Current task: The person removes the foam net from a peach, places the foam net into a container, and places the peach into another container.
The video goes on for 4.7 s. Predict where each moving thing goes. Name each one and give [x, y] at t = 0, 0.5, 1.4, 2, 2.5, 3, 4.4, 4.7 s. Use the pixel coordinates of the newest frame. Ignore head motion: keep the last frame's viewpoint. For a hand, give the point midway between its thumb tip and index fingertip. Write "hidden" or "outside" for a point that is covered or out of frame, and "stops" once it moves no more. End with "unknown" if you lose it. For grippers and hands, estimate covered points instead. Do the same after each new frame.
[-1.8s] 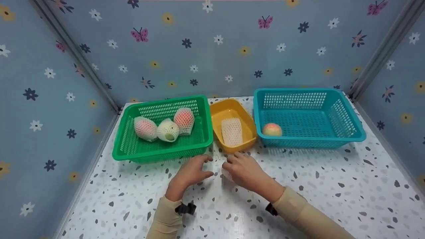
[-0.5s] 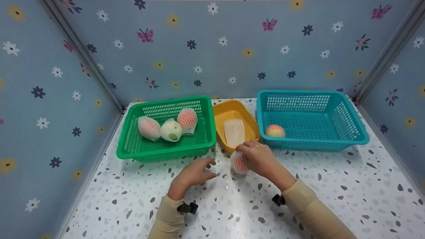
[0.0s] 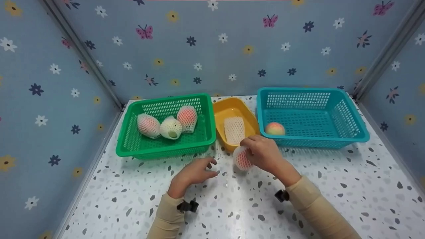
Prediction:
white foam net: [242, 158] [244, 159] [245, 159] [248, 154] [252, 150] [250, 142] [238, 112] [237, 112]
left hand: [213, 165] [214, 165] [213, 166] [213, 166] [213, 166] [212, 166] [212, 156] [213, 161]
right hand: [239, 144] [240, 145] [243, 143] [249, 138] [255, 135] [255, 130] [241, 108] [240, 108]

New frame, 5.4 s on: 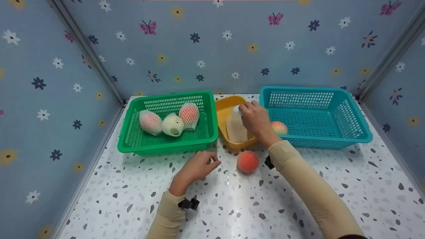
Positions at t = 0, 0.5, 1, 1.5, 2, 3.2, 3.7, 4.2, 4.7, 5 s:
white foam net: [238, 114] [234, 128] [234, 129] [233, 126] [233, 126] [234, 126] [234, 125] [239, 127] stops
right hand: [236, 107] [233, 125] [231, 129] [228, 129] [230, 129] [230, 129] [229, 129] [241, 139] [248, 151] [244, 155]

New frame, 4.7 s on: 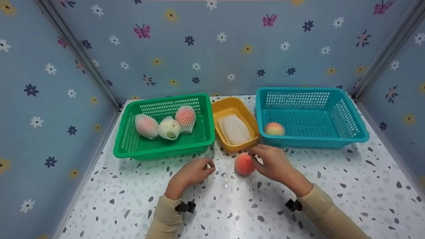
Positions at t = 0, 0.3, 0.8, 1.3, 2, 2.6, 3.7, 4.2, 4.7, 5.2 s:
red peach: [244, 164] [244, 164] [245, 163] [245, 164] [251, 152] [273, 134] [293, 115] [295, 119] [294, 123] [293, 126]
right hand: [245, 154] [241, 157] [237, 161] [235, 162] [243, 151] [266, 133] [287, 112] [289, 116] [287, 119] [286, 123]

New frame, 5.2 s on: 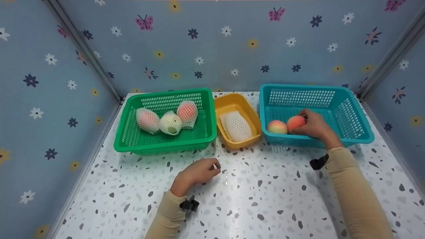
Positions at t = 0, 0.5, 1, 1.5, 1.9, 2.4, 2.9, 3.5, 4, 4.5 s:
left hand: [216, 166] [216, 167] [217, 167] [216, 167] [216, 167] [217, 167] [218, 169] [219, 170] [219, 170] [226, 166]
right hand: [290, 121] [289, 124] [289, 123] [291, 115] [293, 114] [299, 117] [299, 120] [282, 140] [264, 155] [256, 166]

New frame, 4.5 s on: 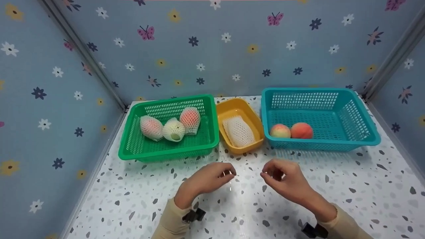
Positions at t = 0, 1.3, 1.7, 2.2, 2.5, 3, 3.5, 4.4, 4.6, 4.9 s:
pale peach in foam net: [173, 130] [173, 130] [173, 130] [174, 130] [174, 129] [176, 125] [179, 114] [231, 147] [236, 153] [245, 167]
left hand: [229, 172] [174, 128] [172, 125] [172, 126] [172, 125] [174, 122] [178, 110] [228, 139] [233, 147] [243, 159]
right hand: [258, 171] [255, 184] [256, 185] [256, 186] [255, 187] [258, 185] [260, 183] [267, 178] stops

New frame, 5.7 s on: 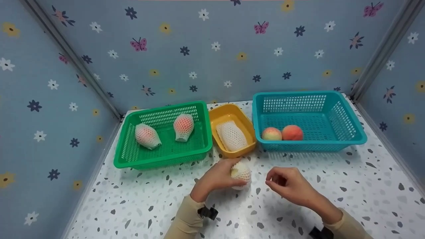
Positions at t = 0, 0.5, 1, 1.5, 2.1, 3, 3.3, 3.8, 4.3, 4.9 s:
pale peach in foam net: [240, 175] [241, 173] [242, 174] [241, 173] [243, 167] [243, 167] [243, 167] [242, 169] stops
left hand: [240, 167] [240, 163] [239, 167] [235, 170] [235, 162] [230, 165] stops
right hand: [261, 180] [262, 179] [258, 177] [258, 178] [259, 178] [251, 166] [243, 158] [236, 158] stops

